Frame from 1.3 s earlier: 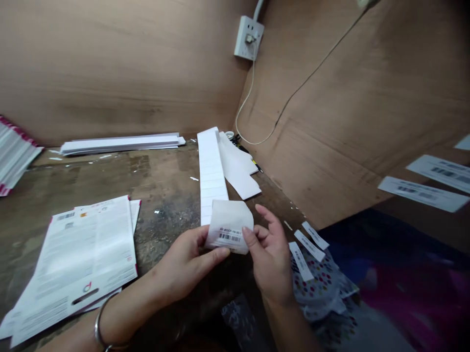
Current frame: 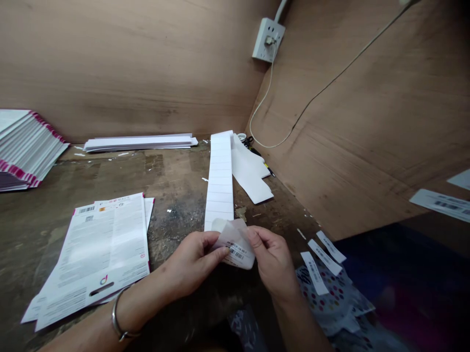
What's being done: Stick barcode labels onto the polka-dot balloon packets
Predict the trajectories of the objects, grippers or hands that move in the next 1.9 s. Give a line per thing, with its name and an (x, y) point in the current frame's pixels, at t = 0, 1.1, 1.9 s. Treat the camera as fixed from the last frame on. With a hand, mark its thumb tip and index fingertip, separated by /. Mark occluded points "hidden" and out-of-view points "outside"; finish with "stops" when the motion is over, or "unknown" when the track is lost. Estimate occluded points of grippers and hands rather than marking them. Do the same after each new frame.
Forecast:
white barcode label: (236, 251) (295, 267) (306, 284)
white barcode label: hidden (233, 248) (236, 232)
right hand: (248, 230)/(237, 238) (294, 279)/(289, 266) (239, 240)/(239, 222)

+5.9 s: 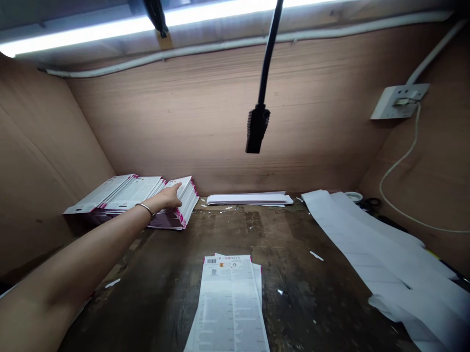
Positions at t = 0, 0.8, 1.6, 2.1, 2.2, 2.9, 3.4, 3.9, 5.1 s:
stack of polka-dot balloon packets: (229, 308) (229, 308) (228, 341) (246, 331) (245, 324) (242, 346) outside outside outside
small bunch of balloon packets: (176, 190) (213, 234) (229, 319) hidden hidden hidden hidden hidden hidden
left hand: (182, 199)/(180, 192) (193, 278)/(225, 243) (227, 300)/(219, 289) (231, 348)/(217, 310) (229, 346)/(218, 310) outside/(222, 321) outside outside/(242, 351) (235, 202)/(234, 198)

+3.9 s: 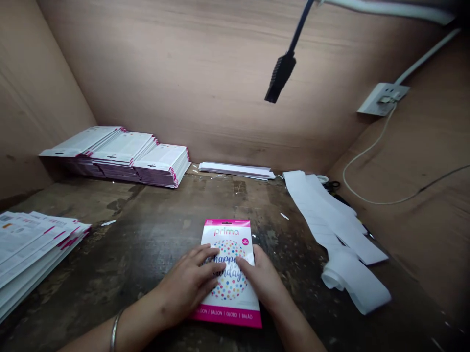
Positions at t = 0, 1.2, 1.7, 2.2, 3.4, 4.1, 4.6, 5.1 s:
white paper band: (235, 168) (235, 168) (241, 169) (243, 166) (243, 239) (283, 279) (280, 275) (271, 272)
left hand: (213, 279)/(225, 264) (226, 171)/(226, 167) (226, 169)/(225, 166) (233, 167)/(231, 166) (209, 262)/(217, 252) (209, 304)/(216, 289) (209, 300)/(217, 289) (200, 256)/(199, 241)

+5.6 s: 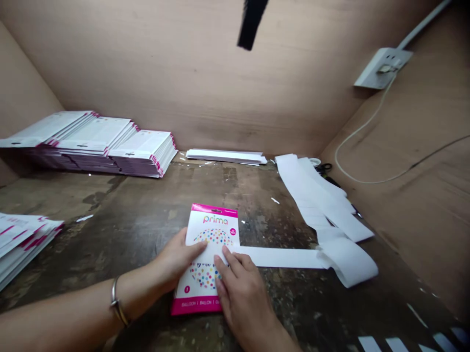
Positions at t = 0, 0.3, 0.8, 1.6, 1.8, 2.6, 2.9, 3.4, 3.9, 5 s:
stack of polka-dot balloon packets: (210, 256) (215, 267) (204, 260) (210, 268) (214, 271) (223, 262) (215, 264) stops
white paper band: (264, 257) (284, 265) (238, 249) (216, 264) (216, 268) (222, 256) (216, 258) (219, 260) (210, 255) (213, 253)
left hand: (214, 242)/(207, 233) (213, 250)/(204, 231) (201, 242)/(191, 227) (199, 254)/(188, 231) (203, 257)/(194, 230) (188, 245)/(194, 250) (185, 253)/(191, 253) (192, 263)/(195, 268) (190, 252)/(190, 256) (196, 264)/(201, 262)
right hand: (225, 277)/(218, 255) (238, 247)/(244, 226) (247, 247)/(246, 225) (231, 258)/(223, 244) (231, 268)/(218, 254) (235, 260)/(226, 254) (223, 258)/(219, 250) (238, 271)/(241, 249) (198, 292)/(198, 257) (198, 299)/(196, 261)

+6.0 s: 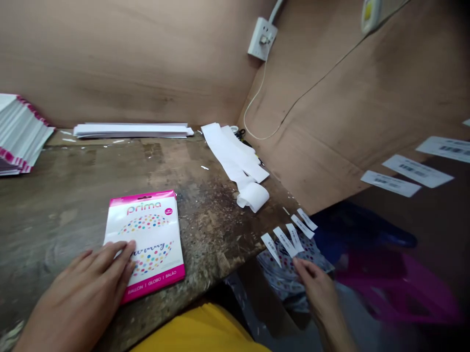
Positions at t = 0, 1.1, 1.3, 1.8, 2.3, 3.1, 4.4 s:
white barcode label: (271, 248) (231, 233) (140, 238) (134, 238) (136, 241) (140, 239) (136, 238)
right hand: (289, 254)/(291, 257) (230, 247)/(228, 243) (148, 236)/(152, 239) (134, 232)/(142, 233) (142, 232)/(150, 233) (147, 230)/(150, 235) (154, 240)/(146, 236)

